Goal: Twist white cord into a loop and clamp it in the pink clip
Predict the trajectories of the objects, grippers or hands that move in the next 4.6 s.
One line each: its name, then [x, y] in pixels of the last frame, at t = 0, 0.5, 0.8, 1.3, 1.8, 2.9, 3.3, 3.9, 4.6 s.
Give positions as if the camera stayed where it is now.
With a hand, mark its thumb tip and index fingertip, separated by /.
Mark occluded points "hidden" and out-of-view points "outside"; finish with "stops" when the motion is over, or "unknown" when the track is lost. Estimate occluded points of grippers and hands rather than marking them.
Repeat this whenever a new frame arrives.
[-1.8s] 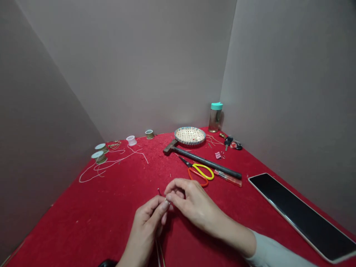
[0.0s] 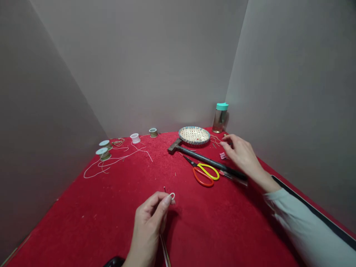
pink binder clip: [223, 156] [224, 153] [195, 167] [182, 187] [181, 191] [181, 193] [183, 193] [181, 194] [184, 186]
left hand: [173, 195]/[172, 206] [171, 192]/[171, 204] [168, 194]/[171, 203] [170, 199]/[174, 207] [171, 202]/[177, 208] [171, 202]/[177, 207] [171, 202]/[176, 207] [173, 202]/[179, 207] [173, 200]/[178, 206]
right hand: [217, 143]/[218, 140] [222, 148]/[223, 146] [199, 159]/[202, 169] [184, 188]/[184, 180] [182, 192]/[184, 184] [180, 189]/[184, 184] [182, 190]/[184, 184] [181, 193]/[183, 186] [185, 182]/[185, 175]

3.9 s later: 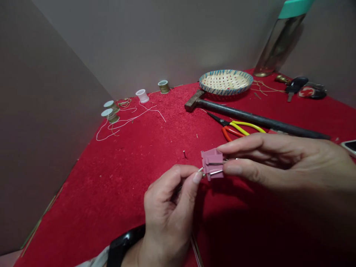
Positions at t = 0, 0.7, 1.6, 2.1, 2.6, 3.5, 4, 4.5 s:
white cord: [200, 171] [201, 168] [206, 174] [202, 175] [199, 172] [204, 176] [188, 178] [189, 175]
pink binder clip: [213, 164] [217, 151] [215, 166] [211, 169] [205, 166] [209, 167] [186, 167] [187, 166]
left hand: [197, 173]/[208, 180] [198, 170]/[205, 178] [199, 178]/[208, 186] [201, 176]/[207, 187] [200, 172]/[203, 186] [203, 173]/[206, 188] [194, 175]/[196, 190] [199, 172]/[199, 186]
right hand: [217, 163]/[219, 152] [221, 145]/[217, 135] [218, 160]/[221, 150] [214, 171]/[218, 156] [207, 167]/[223, 162] [209, 163]/[211, 149] [181, 161]/[194, 158] [184, 159]/[184, 160]

